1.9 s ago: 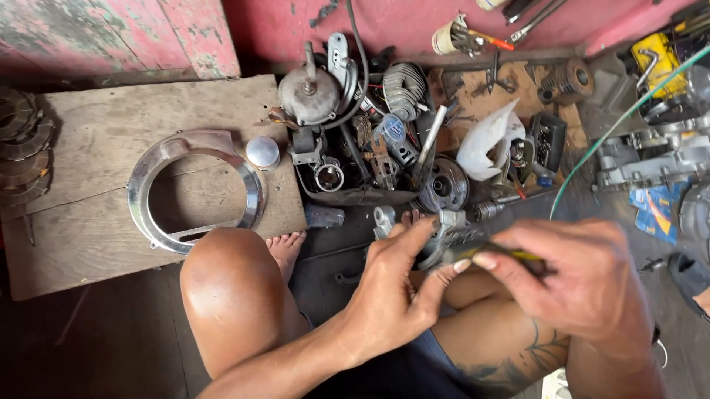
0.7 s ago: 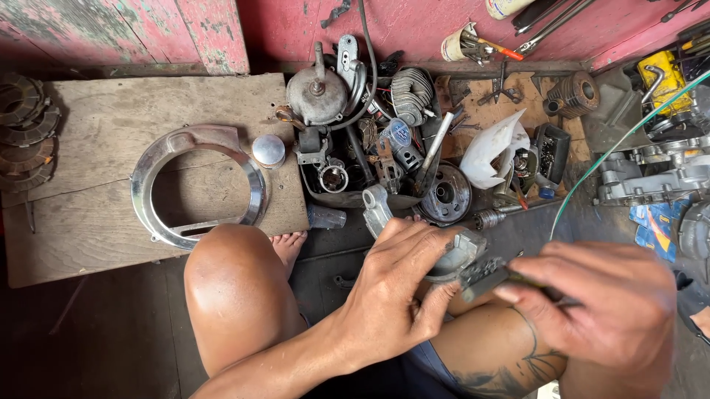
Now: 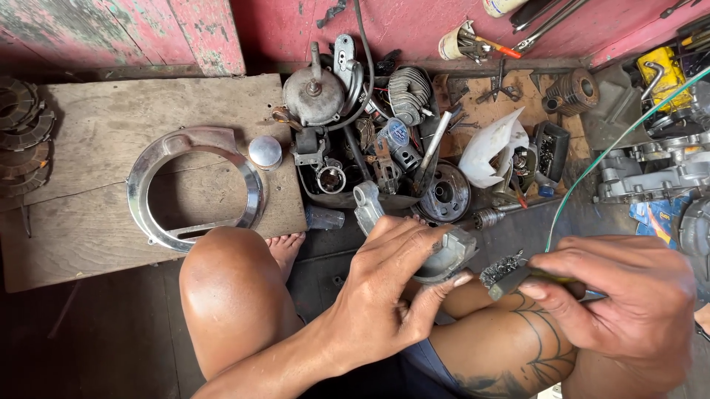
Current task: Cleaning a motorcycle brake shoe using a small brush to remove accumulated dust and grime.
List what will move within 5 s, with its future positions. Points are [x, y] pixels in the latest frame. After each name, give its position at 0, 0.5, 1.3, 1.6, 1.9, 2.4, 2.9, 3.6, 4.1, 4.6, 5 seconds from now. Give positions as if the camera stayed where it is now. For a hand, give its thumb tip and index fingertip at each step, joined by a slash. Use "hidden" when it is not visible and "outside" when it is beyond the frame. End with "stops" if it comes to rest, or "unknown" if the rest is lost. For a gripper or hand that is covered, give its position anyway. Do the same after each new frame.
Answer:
yellow-handled wire brush: [535, 277] [517, 277] [521, 260] [503, 274] [513, 252] [505, 261] [497, 271] [525, 258] [509, 274] [499, 275] [506, 269]
right hand: [523, 281]/[536, 264] [492, 283]/[510, 270] [501, 261]/[518, 256] [478, 280]/[495, 275] [499, 255]/[507, 258] [487, 265]/[497, 264] [476, 276]/[491, 275] [505, 257]/[520, 261] [489, 277]/[502, 274] [482, 279]/[496, 279] [488, 270]/[506, 271]

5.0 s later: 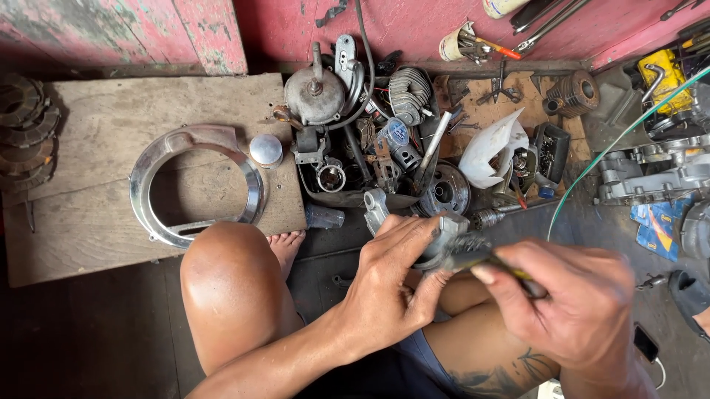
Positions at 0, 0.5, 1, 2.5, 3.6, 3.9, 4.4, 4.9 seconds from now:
yellow-handled wire brush: [499, 264] [509, 250] [505, 261] [508, 244] [503, 251] [492, 243] [495, 233] [474, 245]
left hand: [451, 262]/[453, 220] [460, 262]/[451, 222] [456, 263]/[455, 222] [459, 259]/[450, 224] [464, 266]/[459, 219] [454, 258]/[442, 208] [459, 262]/[456, 224] [477, 259]/[454, 257]
right hand: [481, 264]/[499, 266] [493, 254]/[511, 255] [486, 267]/[499, 264] [488, 247]/[503, 250] [487, 250]/[502, 257] [476, 255]/[492, 261] [485, 240]/[496, 243] [467, 255]/[459, 246]

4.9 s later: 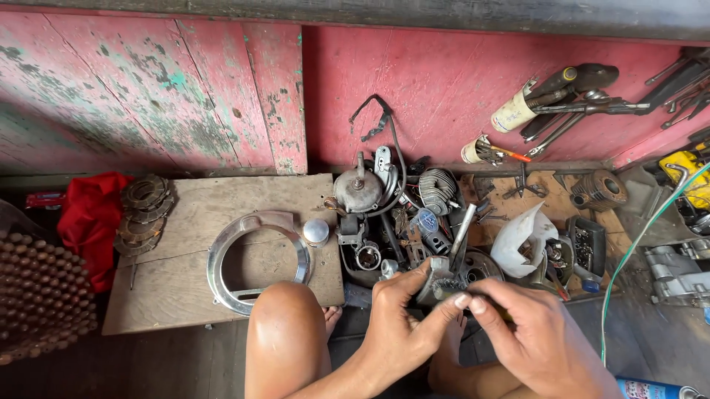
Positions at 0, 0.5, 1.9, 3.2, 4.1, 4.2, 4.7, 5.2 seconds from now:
grey metal brake shoe: [432, 282] [420, 274] [460, 283] [420, 290] [462, 299] [459, 295] [451, 282] [464, 280]
yellow-handled wire brush: [479, 299] [476, 293] [501, 310] [449, 294] [516, 316] [514, 314] [505, 305] [515, 307]
left hand: [467, 294]/[453, 297] [451, 283]/[445, 268] [485, 302]/[474, 287] [446, 299]/[435, 291] [489, 309]/[492, 291] [484, 304]/[485, 289] [479, 292]/[478, 282] [495, 294]/[493, 286]
right hand: [472, 306]/[468, 302] [486, 308]/[480, 308] [527, 332]/[519, 333] [479, 315]/[471, 316] [538, 338]/[518, 308] [531, 334]/[508, 308] [535, 336]/[517, 305] [546, 338]/[533, 317]

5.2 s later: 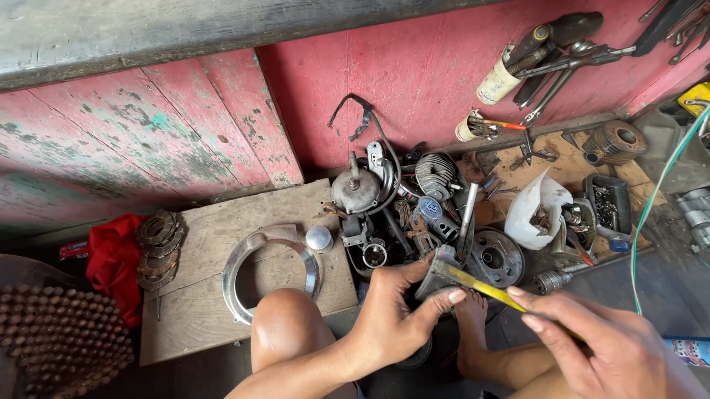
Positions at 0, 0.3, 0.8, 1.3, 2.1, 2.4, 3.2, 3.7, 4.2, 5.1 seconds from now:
grey metal brake shoe: [434, 279] [426, 277] [434, 287] [431, 284] [433, 290] [436, 289] [433, 293] [433, 290] [442, 296] [440, 291]
left hand: [464, 290]/[465, 281] [455, 286]/[449, 288] [465, 300]/[468, 286] [459, 294]/[464, 282] [462, 299]/[455, 290] [462, 302]/[463, 284] [462, 305]/[467, 288] [462, 302]/[466, 283] [470, 309]/[476, 294] [467, 301]/[465, 300]
right hand: [533, 325]/[519, 304] [547, 323]/[531, 297] [545, 327]/[529, 306] [537, 331]/[519, 310] [540, 324]/[528, 308] [536, 319]/[520, 302] [528, 317]/[514, 296] [532, 317]/[517, 303] [532, 319]/[520, 301] [543, 331]/[531, 314]

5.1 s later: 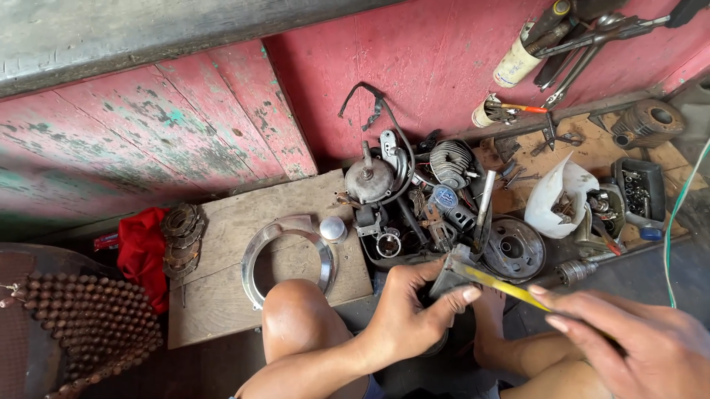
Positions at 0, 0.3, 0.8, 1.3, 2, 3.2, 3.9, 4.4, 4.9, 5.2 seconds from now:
grey metal brake shoe: [448, 278] [448, 279] [452, 278] [458, 281] [452, 276] [436, 269] [447, 273] [435, 263] [424, 262] [429, 270]
yellow-handled wire brush: [517, 293] [520, 294] [522, 293] [518, 296] [506, 288] [500, 281] [529, 275] [495, 266] [504, 272] [508, 288]
left hand: [476, 288]/[474, 287] [477, 292]/[477, 283] [482, 291]/[484, 279] [485, 294]/[487, 287] [479, 286]/[480, 277] [463, 279]/[467, 260] [471, 289]/[470, 275] [454, 277]/[462, 256] [447, 277]/[442, 253] [440, 291]/[432, 250]
right hand: [556, 320]/[545, 302] [567, 321]/[552, 305] [565, 321]/[549, 304] [566, 325]/[544, 305] [546, 325]/[522, 286] [549, 310]/[533, 299] [549, 296]/[532, 266] [505, 279]/[498, 284] [509, 283]/[501, 263] [507, 298]/[509, 283]

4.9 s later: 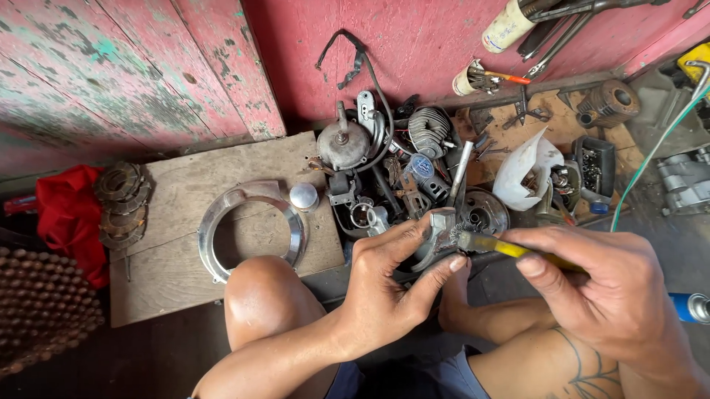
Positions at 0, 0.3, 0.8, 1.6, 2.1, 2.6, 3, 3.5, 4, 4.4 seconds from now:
grey metal brake shoe: [434, 239] [438, 249] [449, 254] [453, 250] [457, 248] [460, 248] [459, 247] [454, 243] [454, 243] [459, 247]
yellow-handled wire brush: [515, 250] [514, 267] [522, 269] [518, 275] [535, 256] [524, 269] [525, 267] [533, 259] [540, 260] [539, 261]
left hand: [463, 258]/[454, 230] [452, 273]/[442, 226] [469, 277]/[465, 244] [465, 269]/[464, 254] [481, 268]/[476, 238] [481, 269]/[480, 236] [480, 268]/[479, 237] [477, 265]/[470, 238] [474, 262]/[468, 222] [480, 271]/[475, 228]
right hand: [522, 263]/[509, 240] [514, 277]/[514, 261] [520, 276]/[526, 273] [514, 277]/[528, 286] [533, 263]/[539, 267] [517, 275]/[522, 281] [519, 275]/[524, 280] [532, 265]/[543, 269] stops

